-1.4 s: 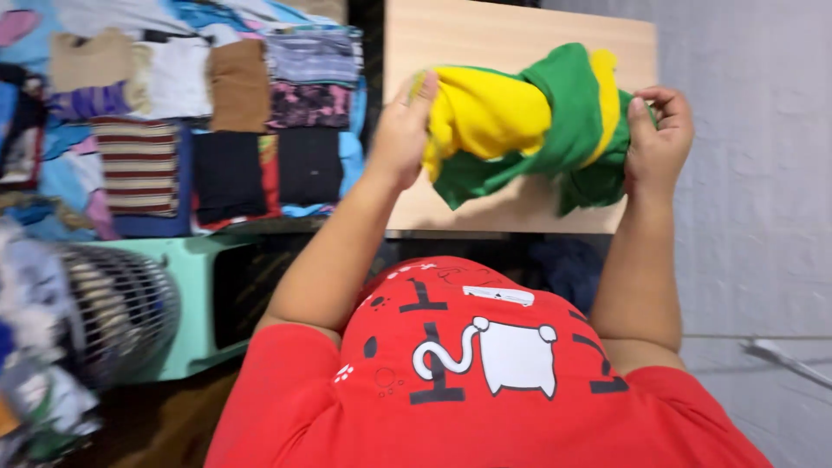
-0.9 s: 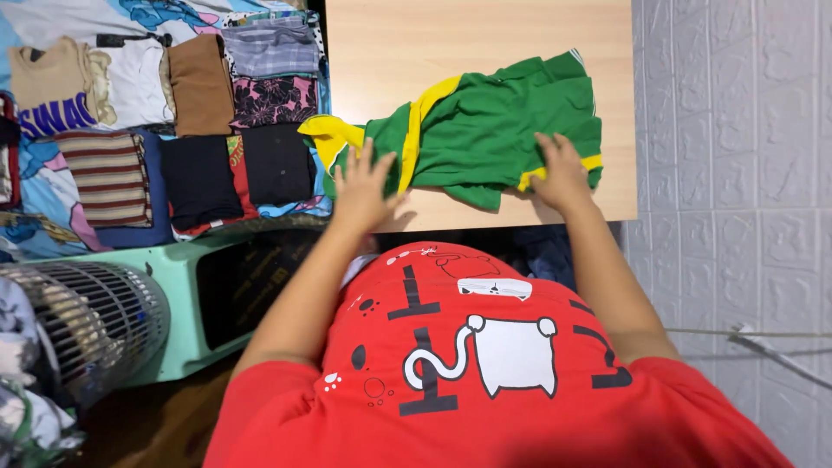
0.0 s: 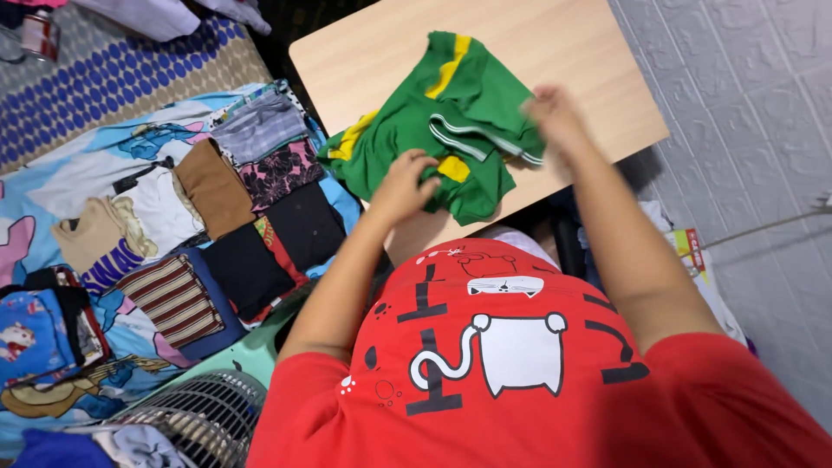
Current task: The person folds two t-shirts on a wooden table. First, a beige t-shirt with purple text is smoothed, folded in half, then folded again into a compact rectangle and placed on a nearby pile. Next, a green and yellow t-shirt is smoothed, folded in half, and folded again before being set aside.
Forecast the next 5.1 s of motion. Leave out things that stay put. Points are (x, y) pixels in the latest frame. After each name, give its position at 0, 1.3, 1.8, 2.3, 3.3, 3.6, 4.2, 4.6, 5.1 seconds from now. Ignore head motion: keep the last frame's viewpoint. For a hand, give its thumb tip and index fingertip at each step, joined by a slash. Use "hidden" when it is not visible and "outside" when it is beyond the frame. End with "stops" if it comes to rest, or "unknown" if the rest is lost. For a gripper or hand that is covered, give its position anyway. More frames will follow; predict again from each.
green and yellow polo shirt: (435, 127) (404, 172) (417, 177) (421, 170) (430, 172) (452, 134) (421, 148) (450, 139) (469, 146)
left hand: (437, 182)/(434, 156) (454, 144)/(463, 135) (437, 177)/(403, 144) (424, 180)/(403, 157) (440, 153)/(449, 138) (392, 169)/(387, 145) (456, 147)/(447, 123) (373, 152)/(349, 136) (420, 148)/(406, 130)
right hand: (526, 101)/(539, 81) (477, 143)/(458, 103) (457, 145)/(440, 143) (468, 133)/(436, 129) (468, 144)/(453, 116) (569, 23)/(589, 44) (480, 125)/(471, 102) (523, 88)/(519, 83) (495, 101)/(468, 79)

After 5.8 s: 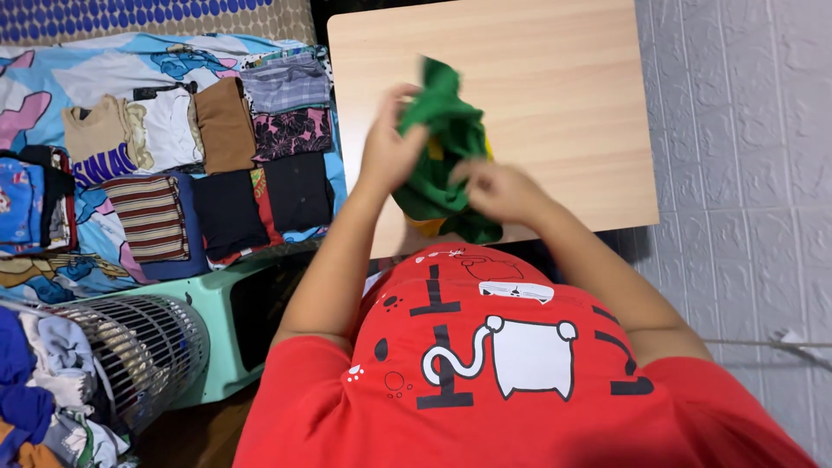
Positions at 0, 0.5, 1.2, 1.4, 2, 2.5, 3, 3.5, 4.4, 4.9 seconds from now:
green and yellow polo shirt: (446, 156) (466, 175) (423, 150) (416, 149) (457, 152) (449, 165) (462, 152) (474, 151) (473, 168) (467, 167)
left hand: (432, 124)/(423, 87) (455, 150)/(462, 131) (371, 126)/(351, 121) (432, 154)/(408, 158) (345, 160)/(333, 154) (454, 154)/(453, 147) (419, 78)/(419, 65) (388, 149)/(379, 132) (433, 92)/(444, 100) (390, 148)/(399, 141)
right hand: (470, 186)/(462, 164) (488, 157)/(494, 138) (513, 90)/(515, 57) (459, 165)/(467, 158) (569, 126)/(576, 106) (475, 200)/(483, 189) (502, 161)/(503, 152) (541, 194)/(541, 186) (483, 164)/(486, 135) (525, 113)/(513, 110)

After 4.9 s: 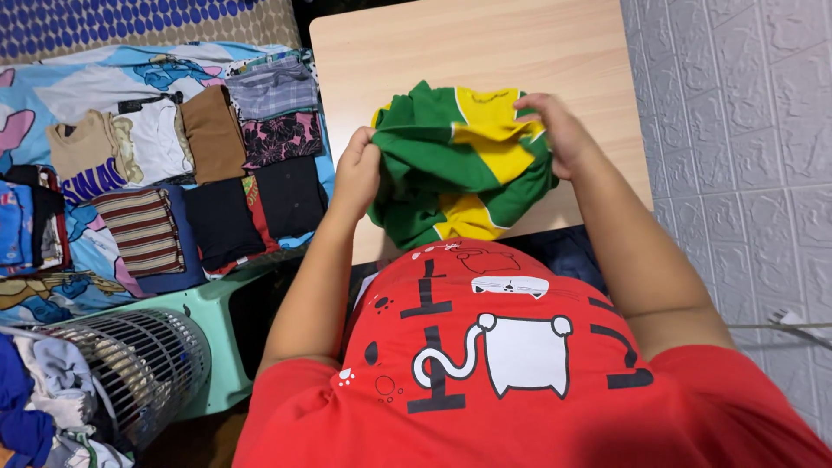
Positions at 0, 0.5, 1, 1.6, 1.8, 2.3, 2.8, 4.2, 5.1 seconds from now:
green and yellow polo shirt: (462, 162) (461, 162) (471, 150) (431, 153) (485, 144) (619, 59) (452, 115) (450, 134) (443, 146)
left hand: (382, 146)/(392, 139) (369, 142)/(367, 133) (309, 129)/(315, 131) (232, 147)/(220, 150) (392, 124)/(401, 116) outside (442, 210)/(434, 174) (506, 132)/(519, 111) (500, 136)/(503, 127)
right hand: (518, 104)/(506, 102) (534, 146)/(533, 124) (644, 122)/(649, 120) (604, 183)/(595, 176) (609, 104)/(584, 105) (607, 191)/(596, 167) (543, 180)/(558, 148) (555, 158)/(556, 126) (515, 141)/(518, 123)

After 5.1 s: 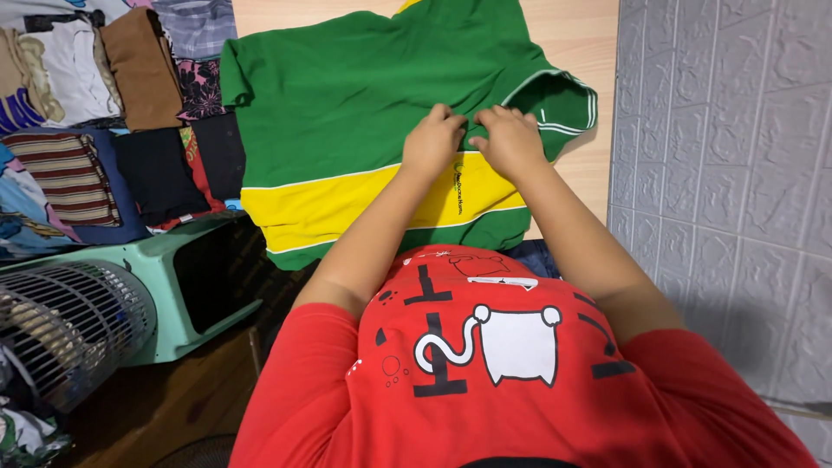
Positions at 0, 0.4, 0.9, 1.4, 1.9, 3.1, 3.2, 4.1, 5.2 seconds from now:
right hand: (473, 141)/(478, 122) (466, 149)/(473, 134) (471, 136)/(477, 126) (464, 134)/(468, 125) (464, 137)/(469, 127) (461, 128)/(471, 126) (462, 126)/(471, 123) (458, 129)/(466, 121) (493, 136)/(496, 128)

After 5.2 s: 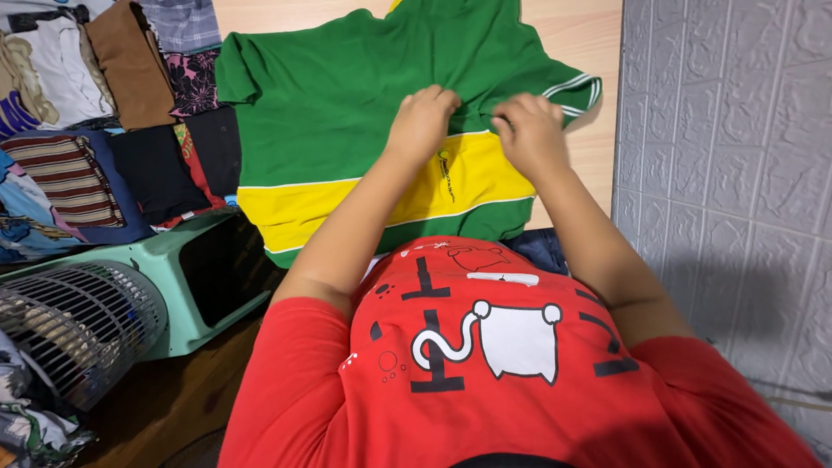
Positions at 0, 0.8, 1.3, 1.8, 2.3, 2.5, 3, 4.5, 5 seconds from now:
left hand: (449, 110)/(454, 106) (483, 109)/(474, 116) (487, 110)/(476, 118) (485, 113)/(477, 119) (478, 115)/(477, 109) (477, 113)/(478, 105) (486, 119)/(481, 110) (464, 146)/(455, 93) (346, 140)/(316, 114)
right hand: (492, 122)/(495, 113) (495, 129)/(496, 119) (496, 129)/(499, 122) (489, 121)/(499, 113) (493, 116)/(496, 108) (496, 112)/(495, 105) (491, 109)/(489, 107) (613, 121)/(605, 109) (542, 124)/(556, 116)

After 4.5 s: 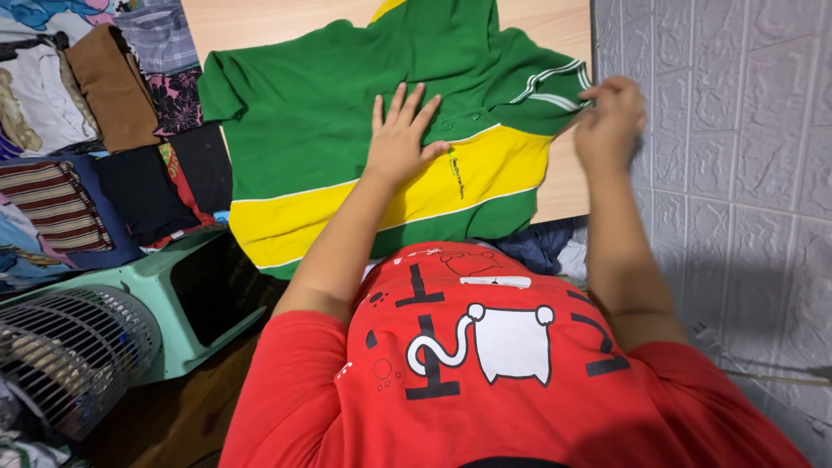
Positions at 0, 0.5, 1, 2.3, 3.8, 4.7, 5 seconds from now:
green and yellow polo shirt: (387, 140) (380, 132) (376, 132) (377, 88) outside (388, 53) (398, 89)
left hand: (449, 148)/(437, 96) (330, 147)/(298, 123) (261, 128)/(209, 119) outside outside (275, 206)/(284, 200) (273, 231)/(281, 226)
right hand: (595, 116)/(586, 104) (525, 122)/(538, 113) (549, 78)/(556, 69) outside outside (566, 107)/(573, 95) (590, 168)/(586, 163)

